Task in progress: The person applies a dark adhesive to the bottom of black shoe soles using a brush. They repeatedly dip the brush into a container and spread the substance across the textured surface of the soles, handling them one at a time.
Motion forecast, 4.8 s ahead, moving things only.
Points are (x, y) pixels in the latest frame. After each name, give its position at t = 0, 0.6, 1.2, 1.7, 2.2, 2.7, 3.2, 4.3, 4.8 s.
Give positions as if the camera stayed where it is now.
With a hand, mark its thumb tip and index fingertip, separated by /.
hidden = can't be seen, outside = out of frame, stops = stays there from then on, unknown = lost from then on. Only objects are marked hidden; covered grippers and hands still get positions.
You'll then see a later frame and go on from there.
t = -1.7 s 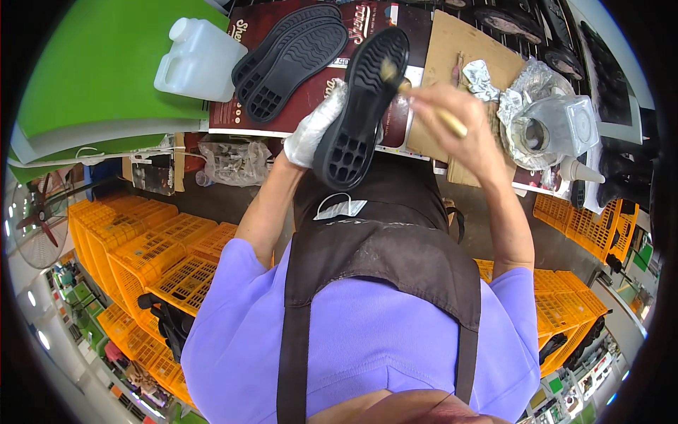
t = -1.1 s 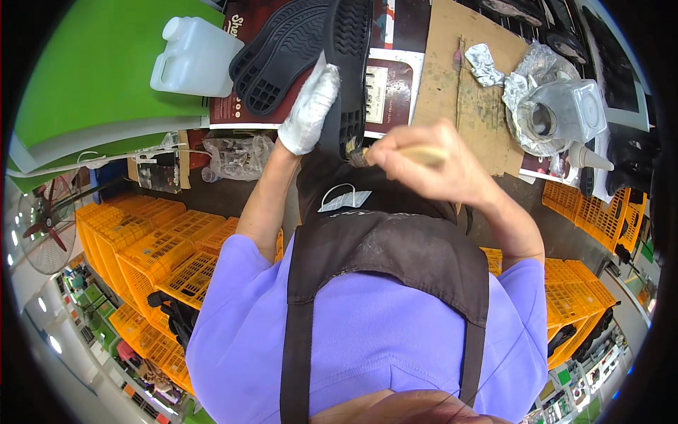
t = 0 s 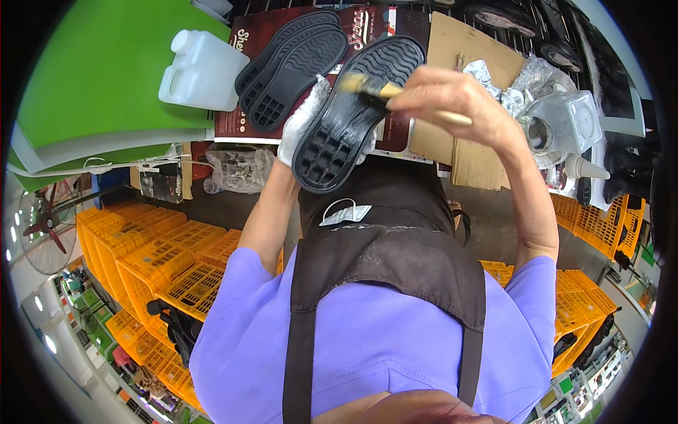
wooden-handled brush: (400, 95) (400, 130) (526, 127) (505, 135) (500, 139) (554, 152) (555, 158) (558, 156) (451, 126)
black shoe sole: (353, 113) (362, 86) hidden outside hidden hidden hidden hidden hidden
black shoe sole: (295, 76) (295, 76) (295, 76) (295, 76) (302, 60) (319, 68) (319, 67) (391, 67) (415, 103)
left hand: (314, 83)/(372, 102) (330, 82)/(366, 79) unknown
right hand: (417, 115)/(399, 103) (404, 144)/(395, 129) (539, 137)/(529, 124) (518, 144)/(506, 131) (516, 141)/(505, 130) (552, 147)/(553, 147) (556, 148)/(550, 152) (572, 165)/(564, 155) (460, 132)/(452, 121)

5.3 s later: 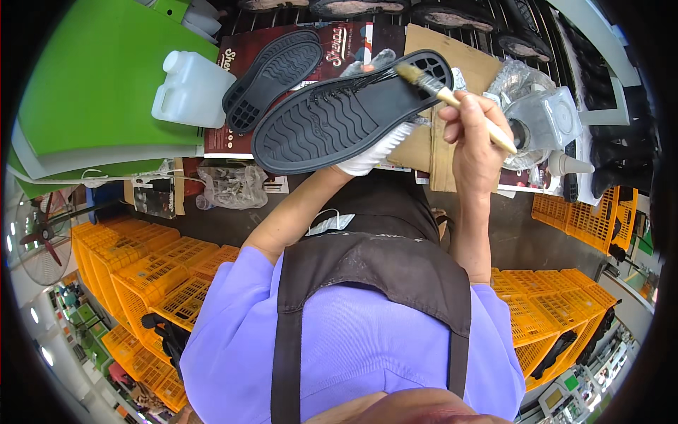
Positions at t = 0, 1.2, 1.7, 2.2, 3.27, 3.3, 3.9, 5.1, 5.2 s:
wooden-handled brush: (453, 103) (366, 124) (414, 73) (397, 100) (360, 153) (360, 155) (361, 173) (373, 122) (355, 132)
black shoe sole: (350, 114) (349, 115) (369, 117) (354, 119) (323, 118) (323, 122) (344, 166) (307, 125) (309, 125)
left hand: (414, 121)/(410, 83) (401, 148)/(385, 148) (369, 182)/(381, 149) (314, 111)/(363, 119) (306, 80)/(340, 81) (310, 83)/(342, 84) (354, 153)/(374, 158) (358, 104)/(361, 89) (351, 111)/(356, 94)
right hand: (466, 100)/(456, 96) (375, 122)/(366, 118) (419, 72)/(410, 69) (399, 98)/(390, 94) (363, 150)/(355, 147) (363, 152)/(355, 148) (373, 184)/(362, 173) (379, 114)/(370, 118) (359, 124)/(351, 127)

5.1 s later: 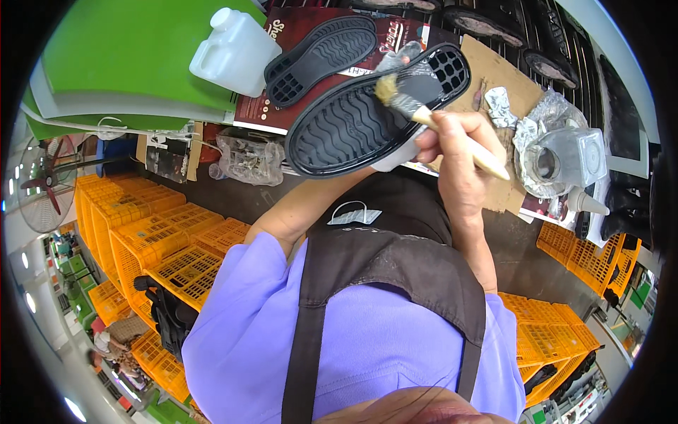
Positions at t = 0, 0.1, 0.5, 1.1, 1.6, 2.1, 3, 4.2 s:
wooden-handled brush: (436, 124) (419, 130) (395, 135) (469, 115) (383, 133) (427, 89) (464, 79) (427, 142)
black shoe sole: (376, 111) (378, 112) (383, 113) (379, 116) (383, 107) (390, 129) (367, 105) (367, 122)
left hand: (420, 103)/(423, 88) (412, 107)/(417, 92) (421, 121)/(426, 102) (439, 119)/(440, 96) (414, 128)/(414, 127) (375, 160)/(386, 152) (322, 105)/(377, 114) (333, 88)/(381, 104)
right hand: (445, 118)/(434, 119) (426, 122)/(415, 124) (401, 130)/(394, 131) (477, 106)/(466, 109) (384, 129)/(377, 127) (426, 91)/(416, 91) (457, 88)/(455, 74) (440, 155)/(425, 143)

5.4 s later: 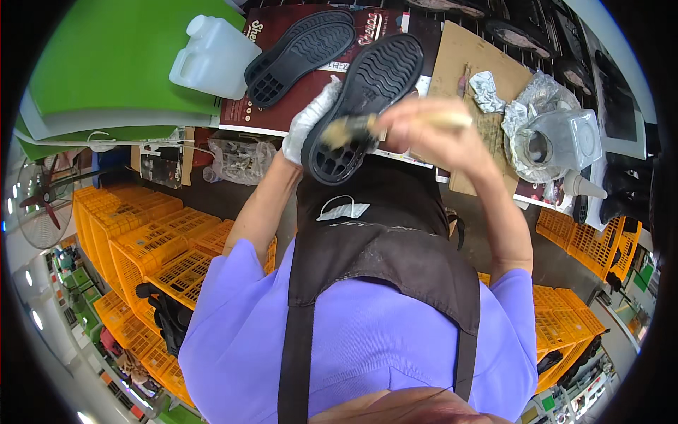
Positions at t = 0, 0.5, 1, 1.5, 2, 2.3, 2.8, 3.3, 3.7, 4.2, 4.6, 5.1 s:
wooden-handled brush: (392, 125) (408, 132) (451, 126) (544, 131) (511, 137) (509, 146) (557, 173) (552, 172) (551, 183) (546, 194) (531, 166) (453, 129)
black shoe sole: (361, 108) (354, 95) (376, 91) hidden hidden hidden hidden hidden hidden hidden hidden hidden
black shoe sole: (299, 55) (299, 55) (299, 55) (299, 55) (299, 55) (313, 42) (314, 44) (315, 44) (368, 60) (413, 78) (412, 84) (421, 98)
left hand: (326, 87)/(368, 96) (338, 94)/(364, 90) (351, 92)/(382, 91) unknown
right hand: (398, 130)/(385, 123) (408, 125)/(401, 118) (461, 126)/(450, 123) (556, 135)/(547, 127) (522, 140)/(514, 132) (518, 144)/(509, 136) (558, 165)/(556, 164) (554, 160)/(546, 163) (554, 176)/(547, 174) (560, 195)/(551, 190) (549, 184)/(540, 164) (461, 138)/(456, 122)

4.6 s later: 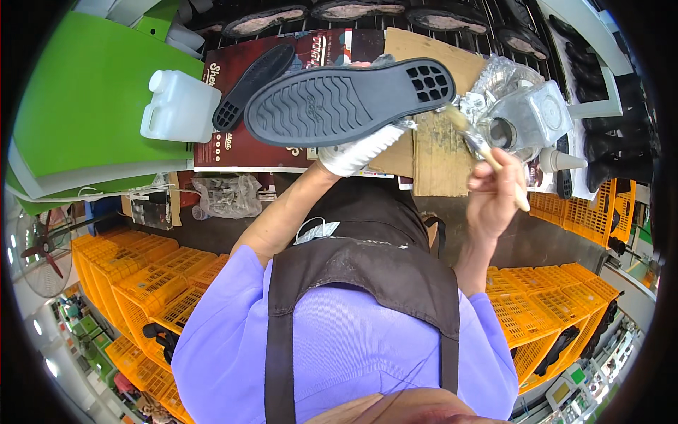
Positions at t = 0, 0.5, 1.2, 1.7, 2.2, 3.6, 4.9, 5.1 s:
wooden-handled brush: (487, 155) (388, 139) (416, 125) (347, 146) (370, 126) (345, 143) (336, 171) (347, 170)
black shoe sole: (347, 103) (355, 116) (344, 120) (344, 116) (346, 122) (307, 110) (326, 170) (325, 175)
left hand: (402, 129)/(382, 80) (397, 130)/(375, 77) (401, 134)/(369, 82) (388, 146)/(402, 115) (385, 175)/(389, 147) (282, 90)/(319, 85) (333, 163)/(350, 160) (323, 156)/(344, 155)
right hand: (510, 169)/(497, 150) (397, 146)/(390, 131) (424, 127)/(416, 115) (352, 146)/(341, 136) (375, 128)/(365, 115) (345, 146)/(335, 136) (357, 181)/(338, 172) (367, 178)/(348, 174)

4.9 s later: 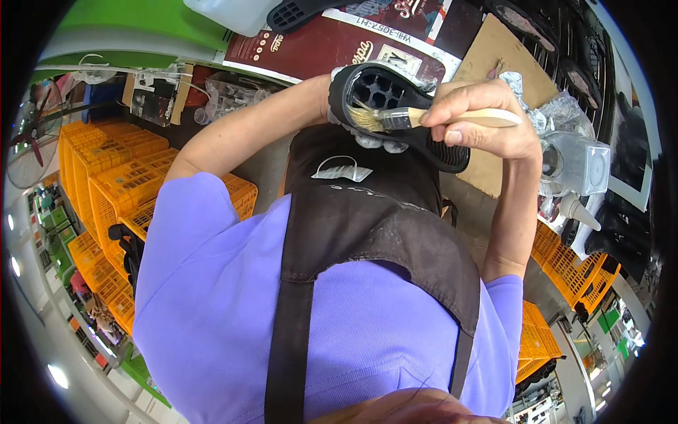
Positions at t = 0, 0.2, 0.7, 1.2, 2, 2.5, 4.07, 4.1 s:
wooden-handled brush: (429, 118) (434, 122) (542, 95) (467, 80) (424, 60) (472, 64) (411, 124) (409, 124)
black shoe sole: (398, 111) (392, 115) (372, 3) (388, 54) (393, 74) (398, 70) (369, 55) (368, 55)
left hand: (400, 107)/(414, 113) (389, 96)/(409, 104) (425, 53)/(429, 4) (450, 67)/(460, 53) (445, 124)/(447, 110) (395, 99)/(420, 85) (351, 48)/(383, 53) (352, 49)/(381, 51)
right hand: (449, 139)/(430, 120) (453, 141)/(435, 126) (560, 123)/(542, 98) (480, 80)/(464, 73) (426, 57)/(414, 55) (475, 68)/(464, 60) (405, 119)/(400, 114) (407, 120)/(401, 119)

